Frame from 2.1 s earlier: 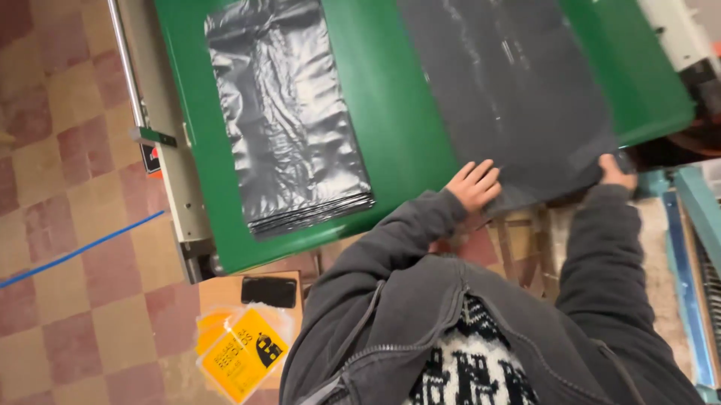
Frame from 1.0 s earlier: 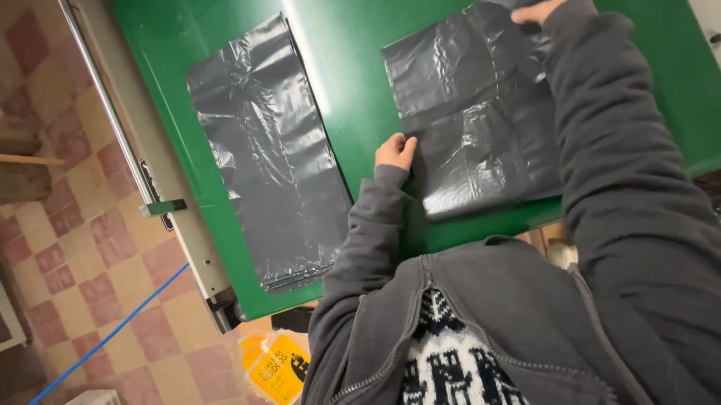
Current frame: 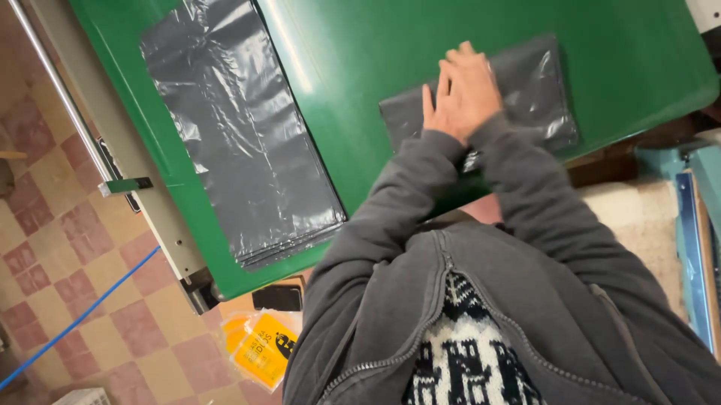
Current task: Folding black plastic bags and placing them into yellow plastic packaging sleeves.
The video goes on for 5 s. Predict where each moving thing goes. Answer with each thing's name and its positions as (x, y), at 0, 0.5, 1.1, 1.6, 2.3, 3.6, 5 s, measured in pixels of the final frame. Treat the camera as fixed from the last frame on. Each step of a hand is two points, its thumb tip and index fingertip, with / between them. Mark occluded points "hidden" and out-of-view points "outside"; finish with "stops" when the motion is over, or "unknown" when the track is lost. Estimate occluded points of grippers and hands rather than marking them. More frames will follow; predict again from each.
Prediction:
black plastic bag stack: (501, 99) (471, 117) (504, 114) (468, 110) (457, 129) stops
black plastic bag stack: (240, 129) (240, 129) (240, 129) (240, 129) (281, 148) (314, 115) (310, 156)
left hand: (477, 113)/(463, 74) (425, 190)/(416, 171) (452, 118)/(449, 112) (293, 218)/(284, 201) (259, 261)/(253, 256) (232, 156)/(231, 161) (281, 231)/(264, 211)
right hand: (449, 101)/(450, 68) (485, 141)/(491, 101) (538, 138)/(536, 140) (499, 131)/(504, 107) (333, 165)/(342, 177) (278, 40)/(278, 14) (306, 187)/(291, 152)

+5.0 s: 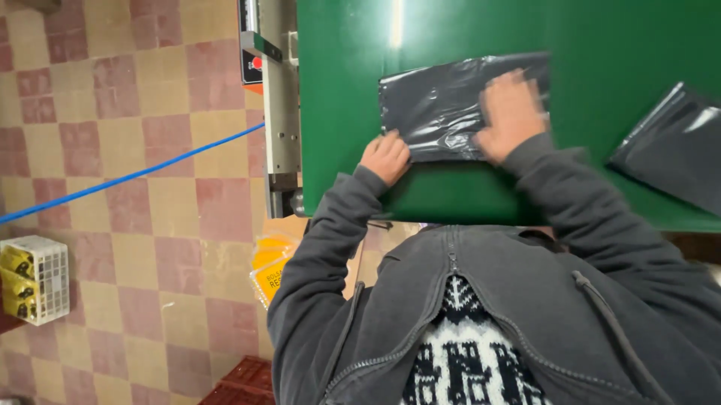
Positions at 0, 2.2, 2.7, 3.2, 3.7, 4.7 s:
black plastic bag stack: (462, 109) hidden (552, 194) (510, 176) (470, 202) hidden
yellow packaging sleeve: (270, 279) (287, 282) (416, 120) (406, 117) (415, 114) (416, 145)
left hand: (412, 169)/(407, 141) (308, 263)/(310, 265) (454, 154)/(445, 141) (458, 145)/(449, 138) (460, 160)/(454, 149) (383, 208)/(371, 215)

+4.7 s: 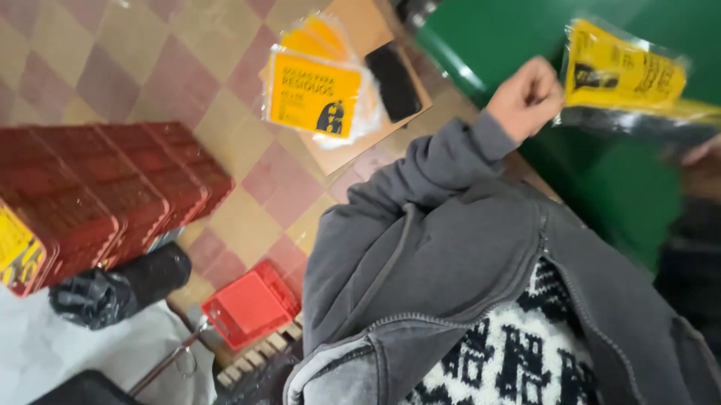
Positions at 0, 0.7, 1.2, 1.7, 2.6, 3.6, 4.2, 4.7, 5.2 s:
yellow packaging sleeve: (625, 77) (620, 109) (620, 109) (620, 109) (620, 109) (620, 109) hidden hidden hidden
yellow packaging sleeve: (314, 93) (320, 98) (376, 41) outside outside outside (649, 124) (622, 102) (654, 137)
left hand: (554, 112)/(531, 107) (361, 116)/(356, 115) (396, 63)/(397, 63) (717, 225)/outside outside (653, 233)/(657, 223) (578, 165)/(589, 155) (630, 155)/(671, 100) (638, 172)/(701, 114)

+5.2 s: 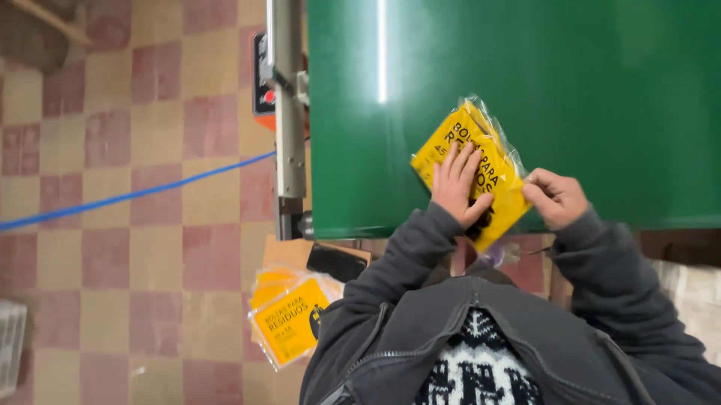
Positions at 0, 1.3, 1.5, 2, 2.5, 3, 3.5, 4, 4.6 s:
yellow packaging sleeve: hidden outside (708, 326) outside outside outside outside outside outside
yellow packaging sleeve: (473, 174) (716, 389) outside (702, 399) outside outside stops
left hand: (492, 192)/(477, 149) outside outside outside outside outside outside outside outside
right hand: (527, 188)/(526, 193) outside outside outside outside outside outside outside outside

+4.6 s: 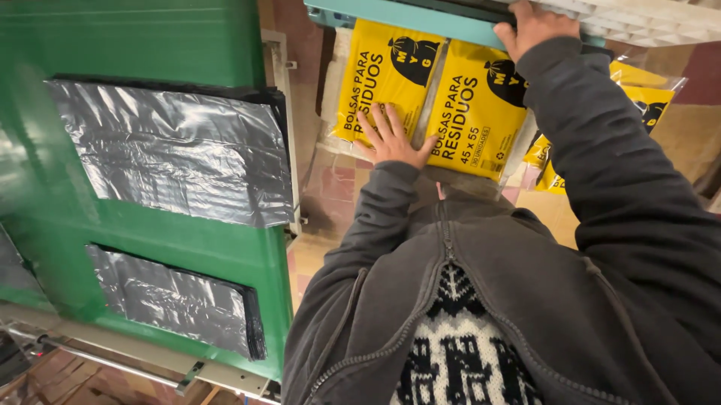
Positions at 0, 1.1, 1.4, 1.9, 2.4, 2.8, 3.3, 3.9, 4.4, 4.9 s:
yellow packaging sleeve: (389, 90) (395, 86) (401, 86) (418, 83) (380, 113) hidden hidden hidden hidden hidden
yellow packaging sleeve: (475, 110) (475, 110) (475, 110) (487, 116) (503, 136) (415, 137) outside hidden hidden hidden
black plastic bag stack: (171, 152) (171, 152) (171, 152) (171, 152) (171, 152) (171, 152) (171, 152) (171, 152) (164, 187) (184, 178)
left hand: (436, 138)/(386, 106) (386, 65)/(342, 52) (392, 63)/(351, 49) (408, 52)/(401, 36) (367, 102)/(359, 85) (393, 135)/(375, 108) (328, 172)/(301, 153) (262, 246)/(246, 237) (251, 248)/(237, 239) (180, 222)/(187, 219)
right hand: (500, 27)/(518, 14) (500, 22)/(518, 11) (507, 20)/(525, 9) (512, 104)/(529, 84) (514, 138)/(512, 118) (422, 140)/(448, 76) outside (352, 33)/outside (261, 91)/(240, 67) (147, 127)/(137, 101)

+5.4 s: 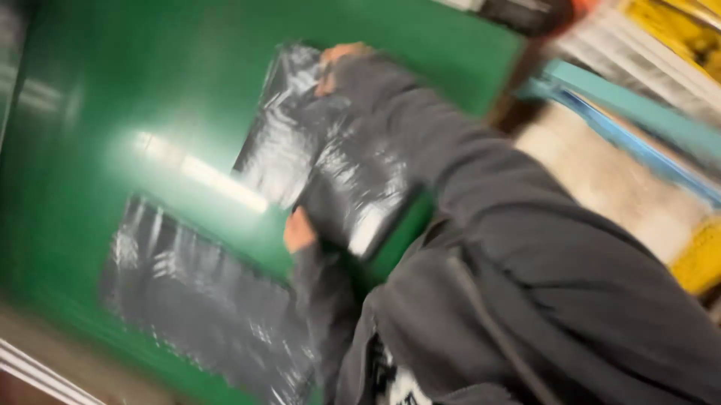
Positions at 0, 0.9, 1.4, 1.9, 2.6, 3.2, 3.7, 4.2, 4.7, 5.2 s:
black plastic bag stack: (321, 152) (385, 117) (366, 115) (398, 118) (430, 103) (371, 141) (328, 197) stops
black plastic bag stack: (208, 298) (208, 298) (208, 298) (208, 298) (208, 298) (208, 298) (224, 270) (217, 271) (234, 230) (243, 206)
left hand: (302, 212)/(304, 213) (303, 156)/(308, 166) (354, 143)/(335, 115) (386, 207)/(353, 170) (369, 115)/(390, 134) (338, 166)/(322, 166) (309, 306)/(265, 299) (292, 334)/(257, 330) (219, 270)/(215, 268) (213, 264)/(222, 266)
right hand: (323, 94)/(317, 85) (454, 86)/(433, 82) (329, 121)/(329, 100) (409, 86)/(420, 37) (460, 141)/(453, 135) (420, 128)/(440, 115) (308, 224)/(316, 217) (317, 231)/(330, 225) (287, 150)/(300, 142) (222, 134)/(204, 111)

